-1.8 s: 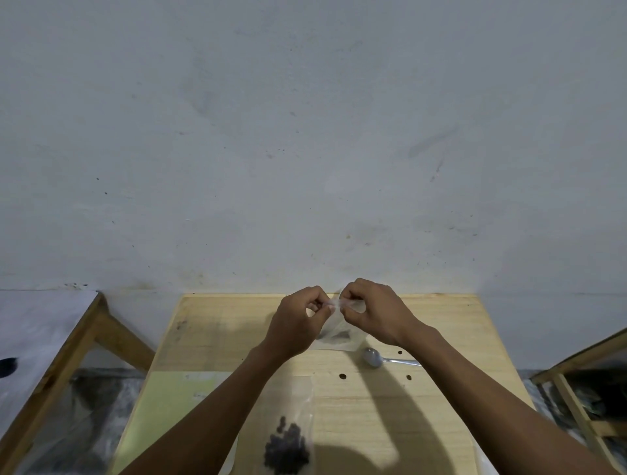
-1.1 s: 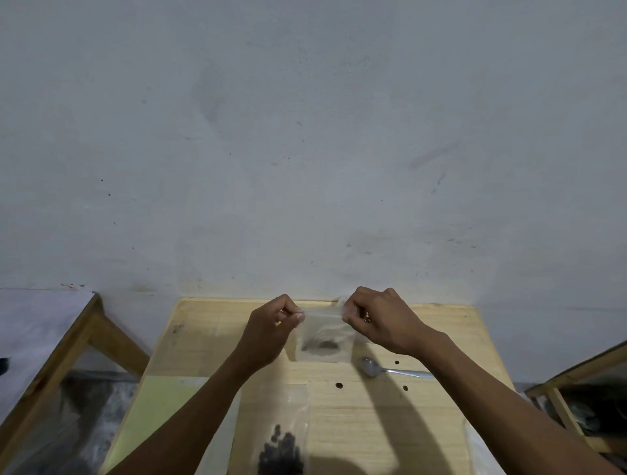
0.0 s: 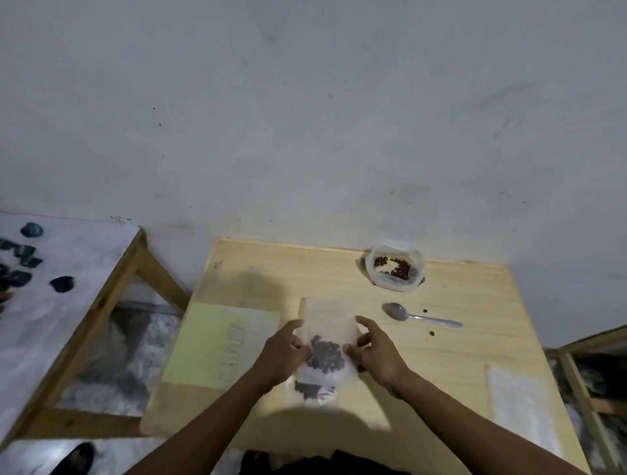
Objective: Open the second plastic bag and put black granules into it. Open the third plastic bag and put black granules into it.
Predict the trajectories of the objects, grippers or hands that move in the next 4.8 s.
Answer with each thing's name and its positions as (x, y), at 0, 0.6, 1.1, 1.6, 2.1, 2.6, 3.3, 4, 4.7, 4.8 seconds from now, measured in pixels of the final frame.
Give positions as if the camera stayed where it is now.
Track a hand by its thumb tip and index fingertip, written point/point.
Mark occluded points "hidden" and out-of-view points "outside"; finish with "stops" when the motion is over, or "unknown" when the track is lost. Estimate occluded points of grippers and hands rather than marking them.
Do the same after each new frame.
clear zip bag with black granules: (326, 341) (314, 362) stops
clear zip bag: (524, 411) (524, 411) (524, 411) (524, 411) (517, 402) (422, 287) (365, 261) (364, 270) (375, 269) (376, 266)
left hand: (312, 345)/(305, 319) (302, 377)/(293, 348) (365, 333)/(353, 307) (485, 380)/(466, 363) (494, 382)/(475, 353) (418, 263)/(408, 256) (360, 246)/(358, 251) (356, 264)/(351, 269) (365, 275)/(363, 261) (369, 269)/(364, 260)
right hand: (347, 349)/(354, 319) (322, 386)/(342, 351) (399, 353)/(417, 326) (525, 389)/(556, 386) (532, 376)/(541, 380) (424, 293)/(416, 290) (363, 257)/(355, 260) (371, 269)/(367, 284) (391, 255)/(379, 256) (395, 250)/(385, 247)

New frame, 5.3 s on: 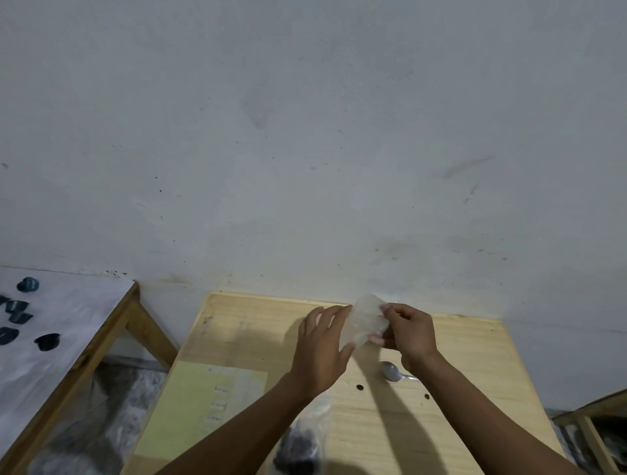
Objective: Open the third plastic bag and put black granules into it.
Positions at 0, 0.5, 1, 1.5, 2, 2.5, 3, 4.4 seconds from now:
clear zip bag: (362, 323) (367, 336) (348, 341) (327, 340) (321, 324) (325, 323) (334, 326) (358, 329)
metal spoon: (402, 375) (402, 375) (405, 375) (393, 364) (429, 335) (408, 292) (421, 314) (395, 311)
left hand: (358, 345)/(348, 307) (361, 362)/(351, 330) (348, 362)/(335, 330) (331, 356)/(315, 329) (327, 335)/(312, 308) (330, 336)/(316, 310) (335, 343)/(322, 319) (354, 349)/(344, 320)
right hand: (384, 309)/(377, 315) (399, 323)/(390, 333) (413, 376)/(409, 375) (412, 363)/(407, 368) (448, 320)/(434, 315) (426, 285)/(430, 283) (432, 302)/(425, 304) (410, 301)/(400, 300)

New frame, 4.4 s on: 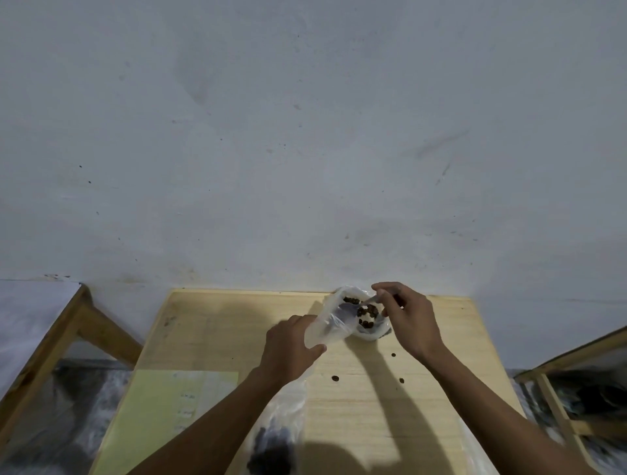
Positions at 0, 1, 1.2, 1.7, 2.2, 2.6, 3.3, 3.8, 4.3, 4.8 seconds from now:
clear zip bag: (330, 322) (329, 318) (329, 320) (326, 318) (326, 318) (296, 328) (307, 329) (326, 321) (326, 334) (328, 319)
metal spoon: (367, 301) (370, 311) (373, 319) (386, 301) (362, 291) (393, 335) (395, 362) stops
left hand: (327, 343)/(316, 313) (324, 340)/(314, 317) (324, 343)/(316, 319) (321, 341)/(311, 315) (323, 339)/(313, 310) (298, 349)/(280, 323) (311, 351)/(292, 325) (329, 335)/(311, 305) (316, 310)/(317, 300) (303, 290)/(303, 285)
right hand: (382, 292)/(372, 291) (380, 306)/(373, 310) (382, 317)/(376, 320) (414, 299)/(406, 298) (380, 281)/(374, 276) (426, 323)/(421, 326) (420, 343)/(435, 351) (348, 305)/(341, 305) (345, 293)/(346, 283) (344, 309)/(341, 308)

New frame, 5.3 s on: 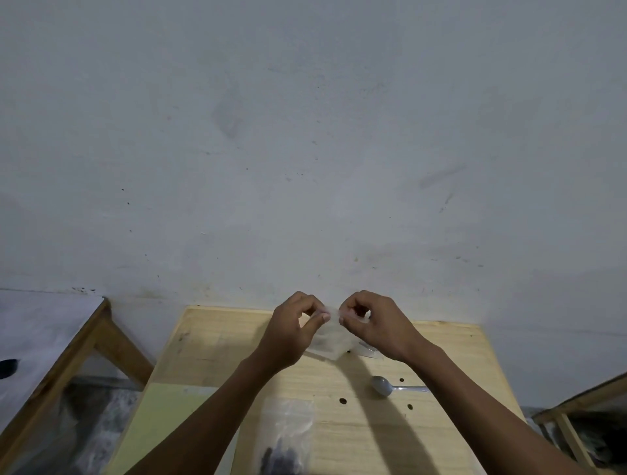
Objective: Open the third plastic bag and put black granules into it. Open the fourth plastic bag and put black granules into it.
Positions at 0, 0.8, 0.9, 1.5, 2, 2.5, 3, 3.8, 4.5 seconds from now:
clear zip bag: (331, 335) (314, 331) (311, 332) (306, 349) (288, 423) (279, 450) (285, 463) stops
clear zip bag: outside outside outside outside outside outside outside outside (433, 422)
left hand: (326, 315)/(323, 320) (302, 307)/(298, 315) (299, 306)/(294, 313) (283, 311)/(281, 309) (282, 426)/(270, 388) (275, 459)/(264, 434) (314, 392)/(297, 359) outside/(470, 469) (412, 369)/(414, 373)
right hand: (343, 319)/(344, 318) (343, 324)/(343, 325) (341, 319)/(343, 324) (327, 348)/(323, 347) (310, 432)/(319, 391) outside/(307, 421) (349, 430)/(362, 389) outside (454, 387)/(444, 390)

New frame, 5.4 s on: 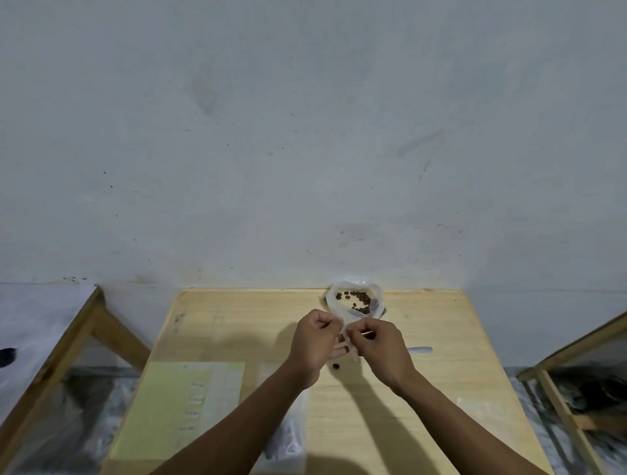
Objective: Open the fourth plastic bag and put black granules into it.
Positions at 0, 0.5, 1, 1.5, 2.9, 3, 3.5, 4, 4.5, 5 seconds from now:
clear zip bag: (345, 345) (346, 346) (345, 344) (351, 325) (323, 325) (322, 325) (329, 325) (349, 323) (354, 328) (361, 342)
metal spoon: (415, 350) (415, 350) (415, 350) (415, 350) (381, 353) (377, 354) (393, 297) (383, 300) (386, 285) (382, 308)
left hand: (340, 321)/(339, 323) (341, 337)/(340, 339) (335, 345)/(338, 315) (364, 354)/(342, 302) (321, 345)/(307, 320) (318, 344)/(305, 320) (325, 347)/(313, 325) (342, 343)/(339, 320) (342, 348)/(343, 324) (349, 360)/(352, 333)
right hand: (352, 329)/(345, 337) (348, 345)/(357, 355) (362, 334)/(370, 341) (382, 309)/(386, 317) (393, 348)/(390, 344) (392, 346)/(387, 341) (404, 305)/(397, 297) (397, 299)/(388, 293) (400, 278)/(393, 275) (402, 298)/(394, 299)

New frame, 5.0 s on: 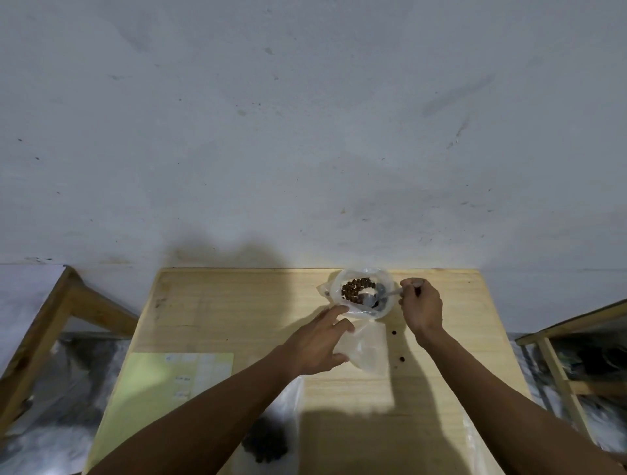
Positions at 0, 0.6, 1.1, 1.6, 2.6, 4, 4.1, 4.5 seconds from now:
clear zip bag: (362, 345) (359, 340) (331, 307) (332, 308) (356, 328) (319, 303) stops
metal spoon: (387, 295) (377, 299) (399, 281) (390, 278) (375, 300) (395, 260) (400, 264) (385, 287)
left hand: (347, 355)/(352, 324) (348, 358)/(346, 326) (331, 325)/(316, 298) (335, 326)/(319, 300) (343, 341)/(343, 314) (319, 317)/(305, 297) (316, 318)/(303, 298) (316, 316)/(301, 293)
right hand: (411, 285)/(401, 286) (394, 303)/(390, 299) (434, 274)/(424, 272) (419, 270)/(408, 268) (385, 304)/(378, 302) (429, 248)/(414, 246) (431, 254)/(418, 251) (406, 287)/(398, 279)

